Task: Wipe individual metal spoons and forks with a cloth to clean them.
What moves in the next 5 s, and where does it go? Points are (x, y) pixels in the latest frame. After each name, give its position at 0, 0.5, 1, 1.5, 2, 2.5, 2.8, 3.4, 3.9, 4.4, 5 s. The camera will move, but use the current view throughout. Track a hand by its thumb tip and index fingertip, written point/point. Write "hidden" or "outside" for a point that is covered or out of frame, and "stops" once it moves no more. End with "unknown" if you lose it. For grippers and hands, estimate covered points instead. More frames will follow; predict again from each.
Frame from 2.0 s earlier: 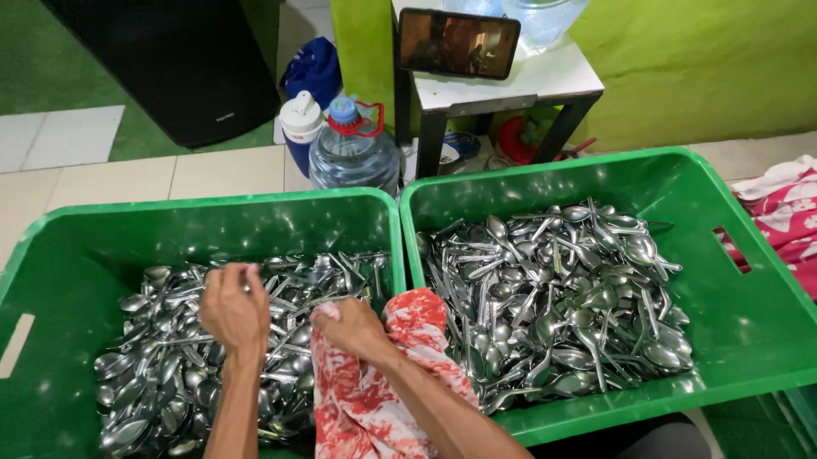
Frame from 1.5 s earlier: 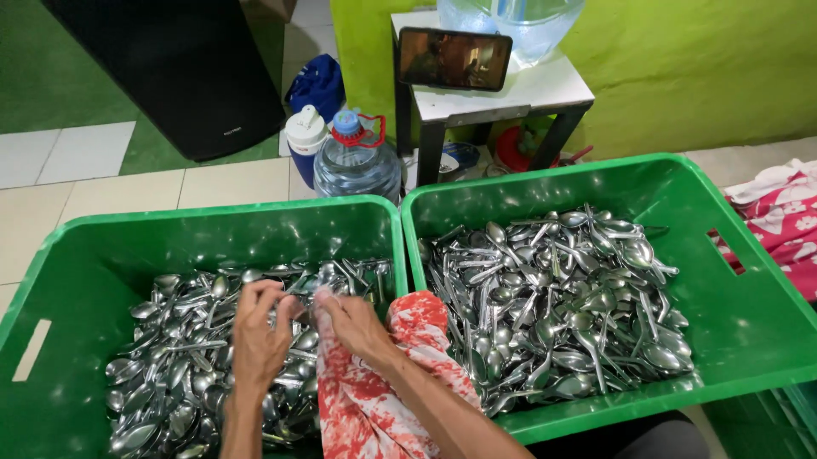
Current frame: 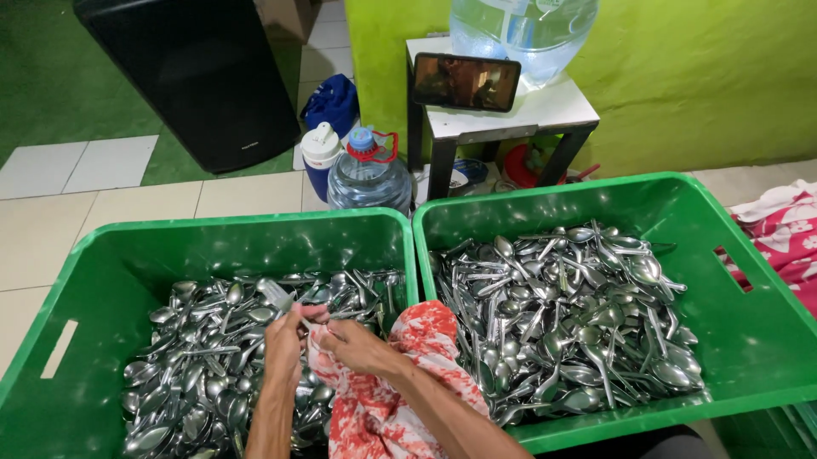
metal fork: (296, 315) (289, 310) (298, 305) (304, 304) (305, 305) (332, 293) (332, 317) (325, 313) (322, 302) (348, 308) (348, 292)
left hand: (298, 306)/(321, 311) (297, 318)/(308, 325) (296, 307)/(318, 320) (303, 312)/(323, 321) (303, 312)/(324, 318) (320, 321)/(331, 319) (334, 332)/(342, 336) (321, 332)/(328, 331) (312, 326)/(323, 338) (342, 336)/(350, 328) (338, 320)/(347, 353)
right hand: (319, 338)/(321, 352) (337, 319)/(335, 337) (336, 320)/(338, 322) (329, 322)/(335, 326) (327, 321)/(336, 327) (337, 309)/(337, 313) (344, 299)/(347, 307) (347, 292)/(349, 290) (381, 276)/(377, 281) (363, 282)/(360, 286) (349, 298)/(347, 305)

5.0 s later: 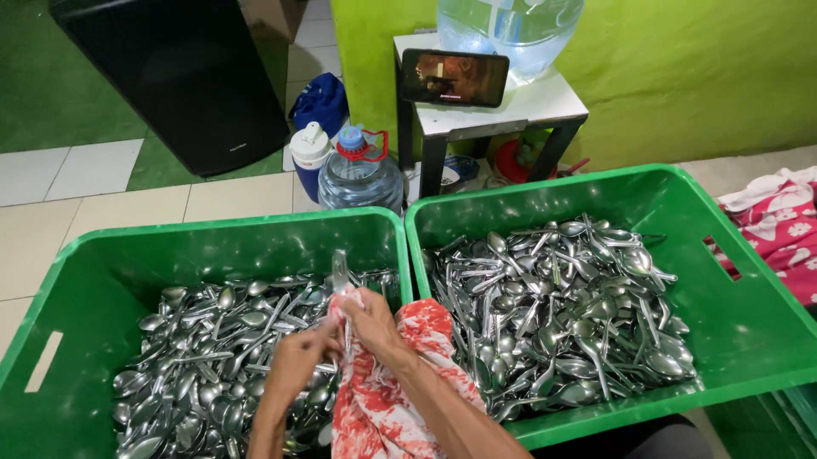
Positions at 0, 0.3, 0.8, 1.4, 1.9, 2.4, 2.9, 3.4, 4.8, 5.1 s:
red and white patterned cloth: (389, 388) (388, 389) (383, 385) (385, 386) (385, 386) (387, 387) (388, 389) (389, 393) (399, 401) (399, 411)
metal fork: (341, 293) (307, 307) (270, 342) (328, 348) (337, 352) (327, 342) (293, 330) (273, 311) (264, 292) hidden
left hand: (332, 322)/(342, 355) (305, 301)/(326, 293) (257, 313)/(269, 304) (318, 302)/(324, 286) (315, 306)/(327, 297) (300, 305)/(313, 294) (264, 305)/(272, 289) (271, 314)/(281, 301) (247, 274)/(246, 273) (342, 259)/(341, 249)
right hand: (343, 299)/(340, 307) (319, 339)/(320, 345) (348, 299)/(338, 298) (334, 298)/(319, 295) (318, 329)/(326, 335) (315, 340)/(336, 344) (304, 351)/(334, 357) (344, 304)/(330, 321) (311, 370)/(313, 376) (341, 424)/(336, 434)

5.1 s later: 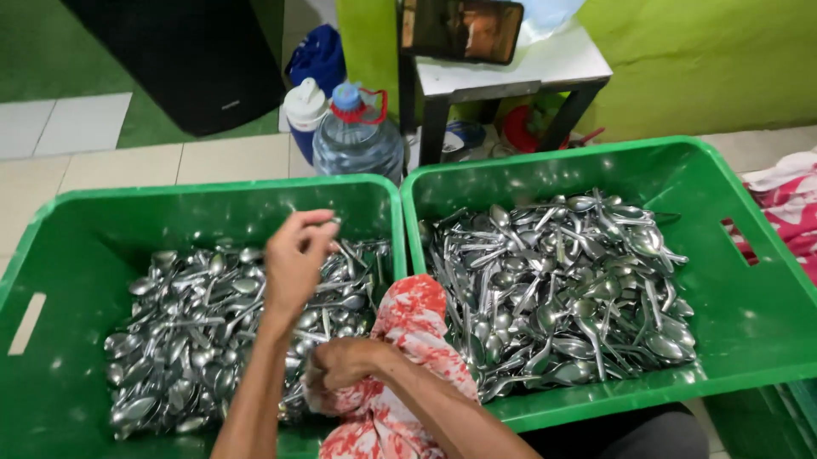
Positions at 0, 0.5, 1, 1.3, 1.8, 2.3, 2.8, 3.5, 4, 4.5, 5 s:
red and white patterned cloth: (389, 382) (391, 366) (405, 339) (396, 345) (376, 368) (381, 383) (385, 377) (384, 374) (384, 376) (384, 368) (382, 376)
metal spoon: hidden hidden hidden hidden (306, 289) (310, 299) (313, 294) (326, 301) (315, 302) (287, 290) (309, 293)
left hand: (334, 227)/(333, 217) (267, 265)/(273, 267) (284, 262)/(279, 258) (285, 269)/(280, 274) (281, 307)/(293, 311) (298, 315)/(310, 328) (304, 316)/(312, 328) (306, 313)/(314, 337) (302, 317)/(309, 339) (274, 316)/(293, 328) (287, 313)/(301, 324)
right hand: (330, 392)/(325, 402) (324, 378)/(326, 371) (317, 366)/(314, 364) (312, 333)/(313, 333) (339, 267)/(348, 255) (321, 272)/(317, 256) (325, 268)/(317, 259) (352, 261)/(340, 269) (331, 280)/(310, 267) (346, 267)/(340, 278) (333, 271)/(337, 265)

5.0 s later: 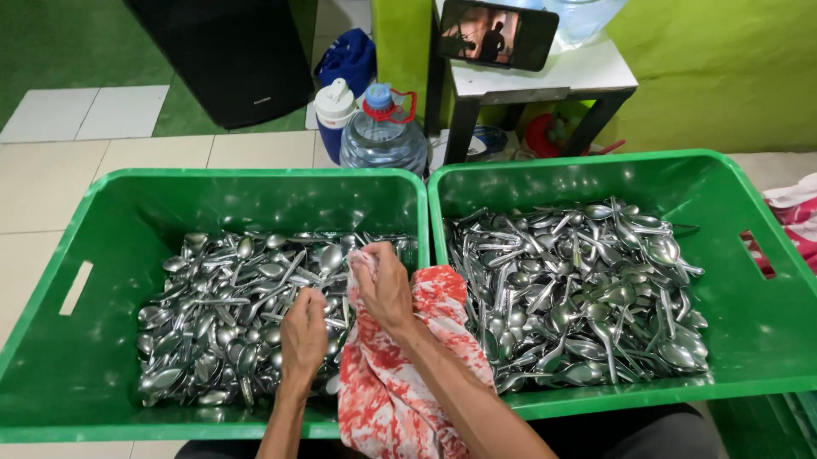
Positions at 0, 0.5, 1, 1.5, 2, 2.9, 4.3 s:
metal spoon: (334, 280) (342, 284) (326, 271) (348, 273) (368, 257) stops
left hand: (313, 298)/(325, 310) (333, 308)/(332, 320) (321, 295)/(335, 305) (345, 311)/(346, 322) (356, 306)/(351, 328) (352, 302)/(346, 322) (342, 298)/(343, 277)
right hand: (360, 260)/(364, 255) (364, 258)/(358, 263) (353, 272)/(337, 273) (353, 282)/(343, 283) (375, 265)/(365, 271) (370, 262)/(360, 276) (375, 261)/(374, 279)

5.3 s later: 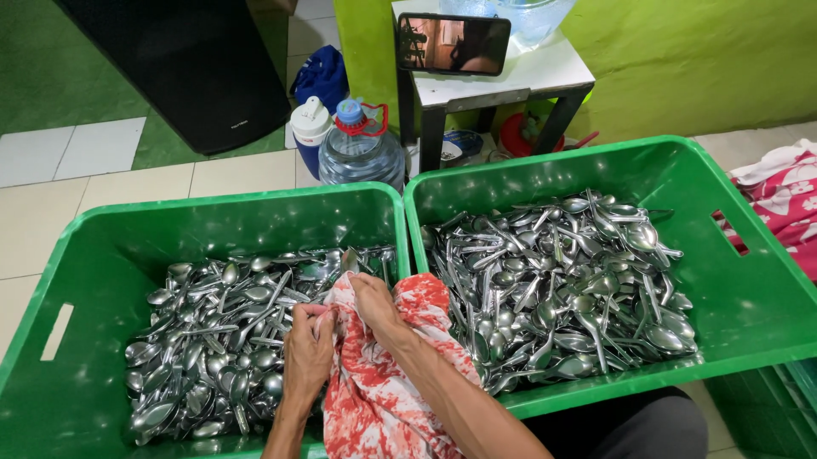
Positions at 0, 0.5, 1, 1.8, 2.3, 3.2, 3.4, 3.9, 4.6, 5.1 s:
metal spoon: (346, 274) (340, 278) (316, 305) (256, 307) (314, 314) (313, 300) (318, 300) (302, 302) (290, 291) (312, 292)
left hand: (327, 316)/(325, 317) (332, 318)/(330, 324) (296, 270)/(332, 271) (227, 292)/(256, 285) (289, 276)/(318, 268) (298, 280)/(304, 274) (310, 281)/(310, 277) (282, 281)/(303, 278) (289, 290)/(308, 283) (310, 300)/(315, 293)
right hand: (352, 276)/(356, 295) (339, 278)/(353, 297) (314, 318)/(325, 332) (324, 338)/(333, 328) (328, 322)/(305, 317) (310, 321)/(316, 299) (313, 321)/(320, 307) (316, 332)/(324, 334) (337, 289)/(330, 279) (347, 272)/(341, 263)

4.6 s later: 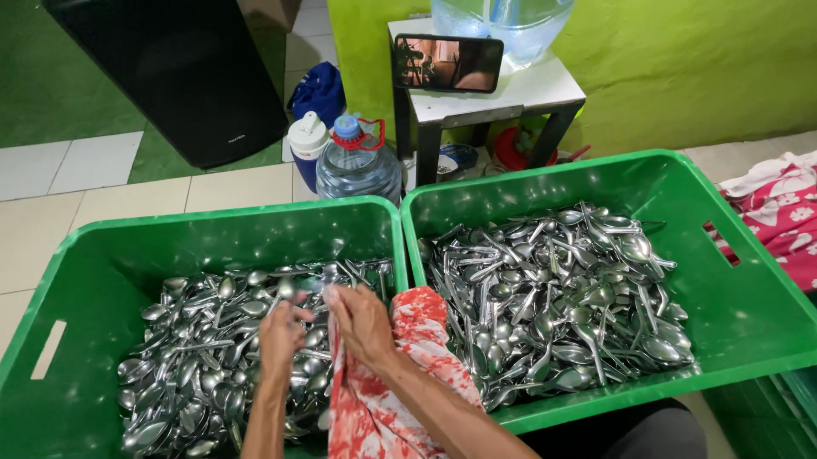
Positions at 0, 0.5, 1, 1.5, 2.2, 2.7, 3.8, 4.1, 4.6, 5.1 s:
metal spoon: (286, 303) (308, 304) (320, 319) (321, 338) (299, 324) (284, 320) (281, 306) stops
left hand: (285, 303)/(305, 295) (306, 313)/(311, 305) (316, 309)/(325, 293) (301, 301)/(307, 295) (274, 303)/(278, 298) (253, 299)/(274, 284) (284, 301)/(296, 304) (278, 305)/(292, 293) (291, 301)/(293, 295) (282, 306)/(286, 295)
right hand: (334, 301)/(327, 291) (344, 284)/(338, 275) (322, 304)/(322, 303) (338, 302)/(331, 309) (307, 343)/(325, 349) (307, 336)/(322, 347) (315, 312)/(301, 297) (318, 314)/(314, 305) stops

